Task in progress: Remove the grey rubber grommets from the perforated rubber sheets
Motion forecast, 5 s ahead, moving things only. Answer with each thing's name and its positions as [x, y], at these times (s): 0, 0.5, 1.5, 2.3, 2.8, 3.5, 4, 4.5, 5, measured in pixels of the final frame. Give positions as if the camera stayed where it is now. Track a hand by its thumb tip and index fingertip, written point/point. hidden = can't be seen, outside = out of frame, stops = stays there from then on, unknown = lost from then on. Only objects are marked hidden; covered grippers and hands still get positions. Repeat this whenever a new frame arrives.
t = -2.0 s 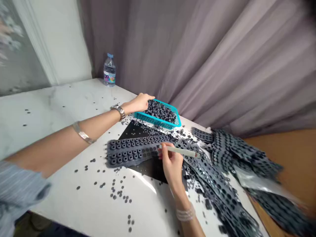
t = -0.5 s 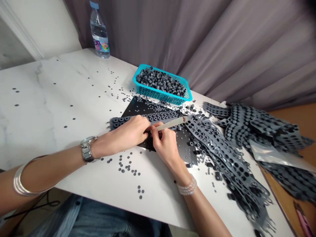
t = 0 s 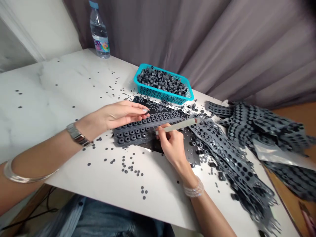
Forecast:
white tape-wrapped blade tool: [178, 126] [188, 126] [171, 122] [175, 127] [186, 125] [178, 125] [173, 126] [170, 123] [292, 150]
handful of grey rubber grommets: hidden [151, 112] hidden [139, 115] [142, 120] [139, 118] hidden hidden hidden
left hand: [147, 112]/[149, 111] [149, 111]/[150, 112] [146, 127]/[147, 130] [141, 111]/[145, 107] [141, 122]/[150, 116] [144, 112]/[144, 114] [144, 135]/[146, 137] [145, 117]/[144, 117] [198, 141]/[214, 137]
right hand: [159, 127]/[157, 136] [167, 123]/[163, 132] [155, 124]/[152, 130] [158, 125]/[155, 128] [165, 122]/[161, 126] [158, 127]/[154, 135] [154, 128]/[153, 139] [153, 128]/[151, 137] [253, 121]/[241, 120]

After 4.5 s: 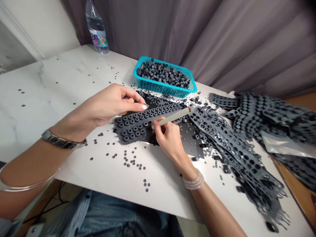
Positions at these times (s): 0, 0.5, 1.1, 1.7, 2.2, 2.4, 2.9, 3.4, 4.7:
white tape-wrapped blade tool: [172, 117] [309, 140] [192, 110] [172, 116] [174, 116] [177, 118] [188, 119] [183, 118] [170, 120]
grey perforated rubber sheet: [148, 122] [148, 122] [154, 123] [152, 116] [148, 119] stops
handful of grey rubber grommets: hidden hidden hidden hidden [126, 104] [135, 106] [134, 106] [127, 104] [117, 106]
left hand: [146, 111]/[145, 111] [202, 135]/[219, 130] [146, 116]/[147, 118] [144, 125]/[145, 124] [139, 99]/[136, 101] [142, 103]/[140, 103] [137, 100]/[139, 99] [129, 96]/[128, 95] [138, 104]/[134, 103]
right hand: [155, 122]/[153, 132] [264, 111]/[250, 110] [168, 110]/[163, 116] [154, 118]/[152, 129] [155, 117]/[152, 126] [157, 115]/[152, 123] [162, 114]/[158, 122] [158, 117]/[154, 127] [152, 123]/[149, 133]

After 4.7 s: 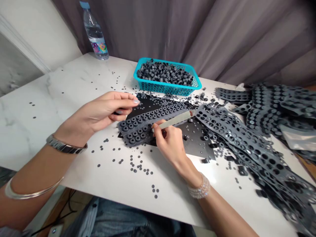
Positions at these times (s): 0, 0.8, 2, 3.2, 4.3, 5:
white tape-wrapped blade tool: [174, 120] [186, 118] [169, 119] [168, 119] [188, 119] [172, 115]
grey perforated rubber sheet: [151, 124] [151, 124] [154, 118] [152, 119] [155, 116] [156, 113]
handful of grey rubber grommets: [118, 112] [134, 110] hidden [133, 120] [129, 115] hidden
left hand: [140, 107]/[135, 107] [138, 103]/[137, 105] [143, 127]/[144, 130] [141, 127]/[140, 129] [138, 113]/[145, 108] [144, 124]/[148, 122]
right hand: [156, 125]/[154, 136] [161, 119]/[157, 129] [151, 123]/[149, 133] [150, 124]/[147, 131] [166, 108]/[161, 105] [153, 117]/[151, 129]

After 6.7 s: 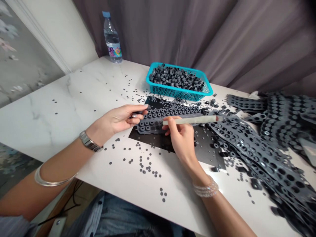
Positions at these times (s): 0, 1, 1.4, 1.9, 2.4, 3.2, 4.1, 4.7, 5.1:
white tape-wrapped blade tool: [192, 120] [199, 122] [174, 141] [196, 142] [257, 153] [241, 140] [214, 124] [210, 125] [204, 121]
handful of grey rubber grommets: [137, 114] [141, 115] [150, 125] [146, 123] [141, 86] hidden hidden hidden hidden
left hand: [147, 109]/[145, 108] [148, 105]/[149, 109] [159, 115]/[158, 121] [157, 116]/[159, 118] [142, 79]/[143, 69] [165, 62]/[168, 43] unknown
right hand: [169, 117]/[162, 125] [175, 114]/[168, 118] [160, 124]/[173, 130] [191, 125]/[202, 132] [243, 131]/[255, 145] [207, 112]/[203, 112] [188, 111]/[184, 115] [184, 111]/[181, 115] [181, 112]/[177, 117]

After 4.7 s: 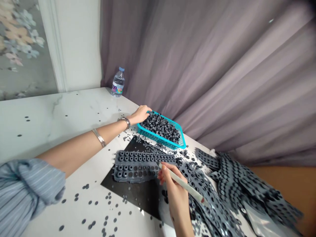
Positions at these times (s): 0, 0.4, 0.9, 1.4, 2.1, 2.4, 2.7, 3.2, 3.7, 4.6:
white tape-wrapped blade tool: [183, 184] [178, 178] [158, 164] [155, 163] [168, 168] [164, 168] [156, 169] [151, 168] [164, 169] [155, 164]
grey perforated rubber sheet: [143, 167] [143, 167] [148, 160] [149, 160] [142, 166] [142, 166] [145, 163] [146, 162] [146, 166] [146, 166]
handful of grey rubber grommets: hidden hidden hidden hidden [132, 148] [125, 151] [122, 161] [122, 155] [123, 149] hidden
left hand: [149, 113]/[154, 111] [134, 134]/[140, 135] [129, 169]/[133, 170] [131, 168]/[133, 172] [130, 147]/[131, 147] [123, 147]/[128, 144] [130, 166]/[132, 166] [127, 173]/[125, 178] [123, 149]/[127, 144] [133, 156]/[131, 158]
right hand: [164, 164]/[161, 164] [161, 164]/[157, 166] [143, 161]/[137, 173] [141, 162]/[136, 173] [151, 160]/[145, 166] [147, 161]/[140, 170] [137, 166]/[132, 178] [136, 167]/[132, 180] [146, 162]/[139, 171] [137, 161]/[132, 169]

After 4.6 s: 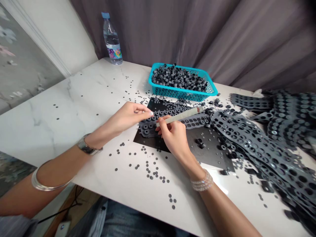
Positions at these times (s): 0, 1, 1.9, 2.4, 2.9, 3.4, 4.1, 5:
white tape-wrapped blade tool: [180, 117] [177, 134] [170, 142] [168, 141] [167, 139] [180, 135] hidden [175, 120]
handful of grey rubber grommets: hidden [145, 120] [150, 123] [149, 122] [150, 124] [145, 124] hidden hidden
left hand: [153, 114]/[152, 117] [156, 111]/[153, 116] [159, 114]/[154, 121] [160, 112]/[155, 121] [159, 114]/[157, 122] [155, 116]/[155, 119] [144, 122]/[152, 121] [145, 132]/[145, 135]
right hand: [160, 118]/[157, 126] [166, 115]/[160, 118] [160, 124]/[155, 120] [157, 126]/[155, 122] [157, 125]/[156, 125] [178, 119]/[175, 117] unknown

